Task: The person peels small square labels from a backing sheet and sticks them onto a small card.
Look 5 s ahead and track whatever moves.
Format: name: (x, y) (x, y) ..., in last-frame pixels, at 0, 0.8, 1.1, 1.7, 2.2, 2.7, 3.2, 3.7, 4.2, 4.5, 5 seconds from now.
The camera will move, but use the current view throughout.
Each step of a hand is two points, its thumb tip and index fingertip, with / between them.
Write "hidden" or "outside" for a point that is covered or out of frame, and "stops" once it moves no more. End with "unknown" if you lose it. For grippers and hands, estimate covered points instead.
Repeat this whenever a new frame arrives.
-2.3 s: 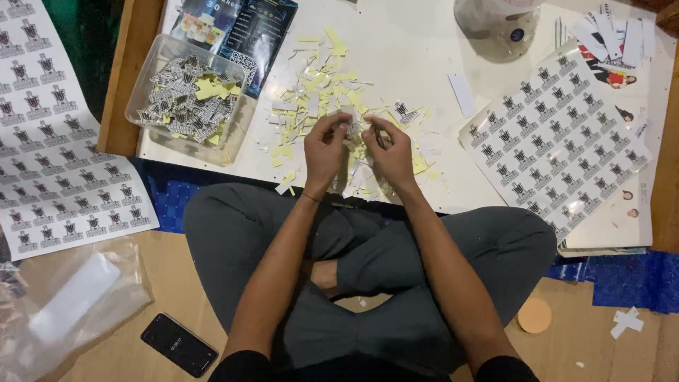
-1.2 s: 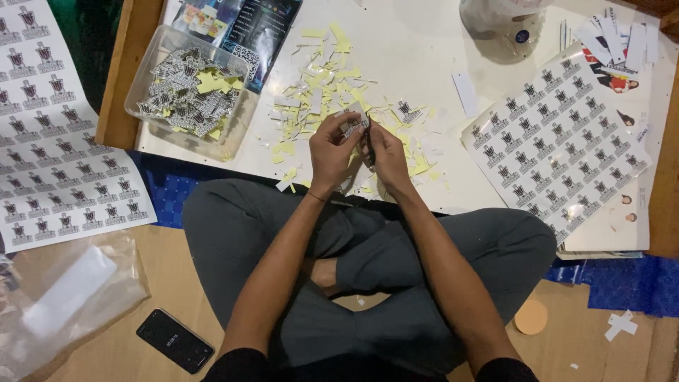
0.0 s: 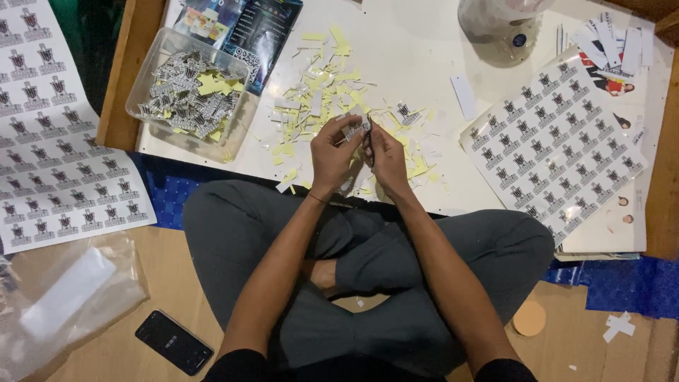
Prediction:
small printed logo sticker: (355, 126) (355, 124) (356, 125) (359, 127) (362, 133) (364, 136) (363, 137) (366, 123) (351, 112) stops
small black snips: (369, 139) (369, 139) (369, 142) (372, 143) (375, 141) (377, 144) (393, 132) (398, 131) (364, 135) hidden hidden
left hand: (362, 131)/(359, 116) (362, 131)/(359, 112) (365, 132)/(361, 111) (369, 137)/(362, 106) (372, 145)/(367, 114) (374, 147)/(371, 117) (370, 149)/(366, 106) (368, 136)/(368, 141) (351, 124)/(353, 132) (357, 127)/(358, 132) (358, 127)/(357, 133)
right hand: (376, 129)/(364, 118) (374, 130)/(359, 129) (374, 129)/(363, 123) (374, 131)/(368, 119) (377, 130)/(373, 118) (378, 130)/(374, 119) (376, 128)/(377, 122) (381, 121)/(379, 126) (372, 129)/(355, 132) (370, 128)/(363, 151) (369, 127)/(366, 157)

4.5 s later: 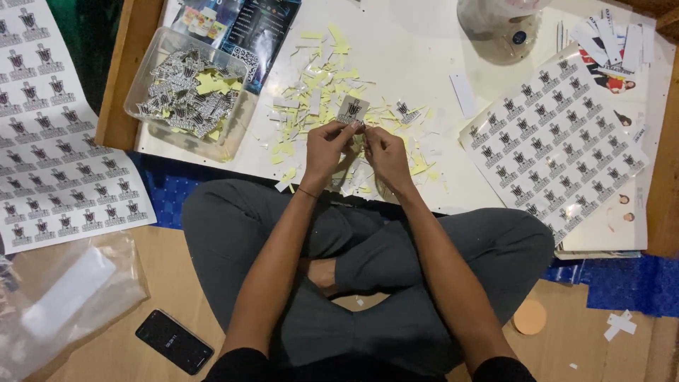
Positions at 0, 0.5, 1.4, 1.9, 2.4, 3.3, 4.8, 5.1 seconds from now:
small printed logo sticker: (352, 111) (355, 112) (357, 118) (359, 120) (354, 115) (361, 120) (358, 127) (359, 126)
right hand: (369, 126)/(363, 150) (369, 125)/(366, 155) (365, 128)/(374, 157) (366, 131)/(366, 154) (371, 132)/(364, 145) (369, 127)/(376, 154) (374, 133)/(368, 151) (371, 131)/(369, 155)

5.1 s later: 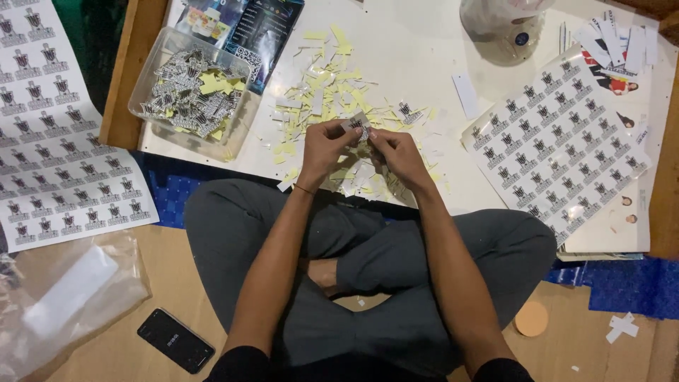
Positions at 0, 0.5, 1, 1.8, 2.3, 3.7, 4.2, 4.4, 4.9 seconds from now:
right hand: (372, 131)/(370, 156) (372, 132)/(366, 150) (373, 131)/(364, 146) (370, 132)/(367, 155) (380, 125)/(366, 139) (372, 130)/(373, 155) stops

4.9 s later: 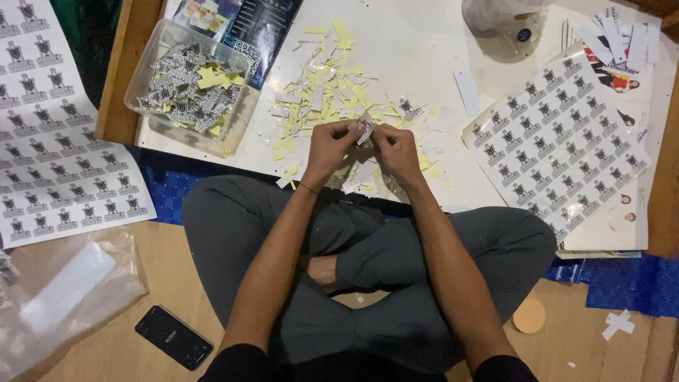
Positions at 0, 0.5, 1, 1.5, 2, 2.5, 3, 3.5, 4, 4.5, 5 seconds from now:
small printed logo sticker: (364, 128) (364, 132) (362, 127) (363, 130) (364, 130) (365, 130) (368, 133) (366, 139) (358, 121) (354, 112) (357, 116)
small black snips: hidden hidden hidden hidden hidden hidden hidden (393, 133) (389, 133) (371, 130) hidden
left hand: (361, 128)/(360, 122) (358, 123)/(360, 122) (355, 121)/(358, 119) (358, 124)/(360, 121) (360, 123)/(362, 123) (364, 124)/(365, 124) (364, 127)/(367, 127) (366, 126)/(358, 113) (363, 127)/(361, 127) (352, 114)/(351, 139) (353, 117)/(352, 140)
right hand: (372, 125)/(376, 156) (371, 125)/(377, 154) (377, 123)/(370, 148) (373, 124)/(371, 152) (371, 125)/(369, 153) (373, 122)/(363, 121) (376, 122)/(372, 116) (372, 124)/(374, 123) (378, 119)/(373, 129) (382, 121)/(367, 135) (370, 123)/(363, 143)

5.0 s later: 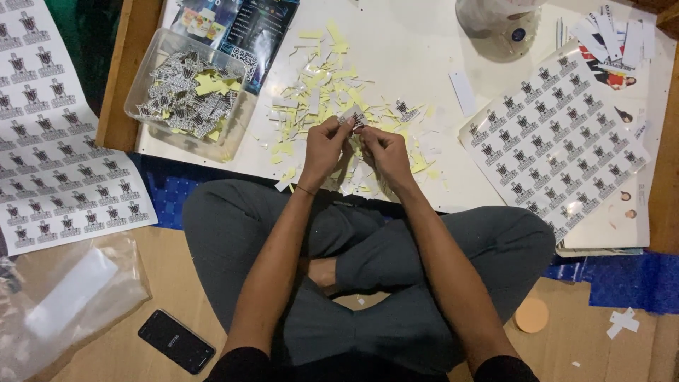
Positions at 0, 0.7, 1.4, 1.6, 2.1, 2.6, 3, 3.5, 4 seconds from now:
left hand: (350, 119)/(350, 141) (352, 121)/(351, 139) (352, 122)/(351, 142) (352, 123)/(352, 142) (351, 118)/(345, 142) (356, 122)/(356, 128) stops
right hand: (367, 125)/(359, 145) (365, 128)/(362, 151) (364, 127)/(365, 156) (364, 128)/(363, 157) (366, 129)/(358, 144) (364, 130)/(365, 134) (353, 148)/(358, 136) (388, 131)/(379, 123) (368, 133)/(359, 152)

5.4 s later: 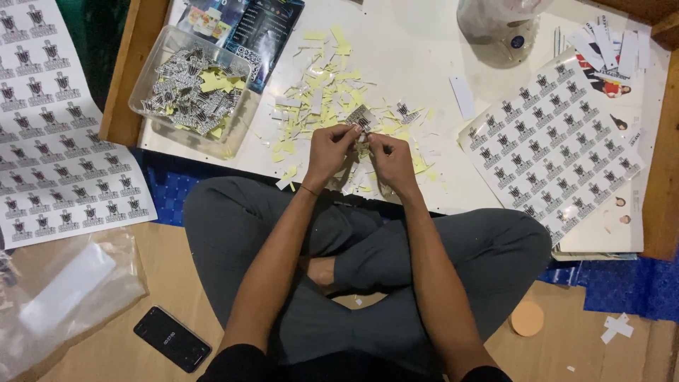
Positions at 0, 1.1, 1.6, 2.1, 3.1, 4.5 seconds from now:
left hand: (358, 128)/(361, 133) (355, 127)/(362, 132) (355, 126)/(362, 132) (355, 128)/(362, 131) (357, 123)/(356, 122) (352, 122)/(356, 120)
right hand: (369, 135)/(365, 154) (374, 132)/(364, 149) (373, 131)/(366, 151) (371, 132)/(365, 152) (374, 127)/(375, 132) (368, 126)/(366, 153)

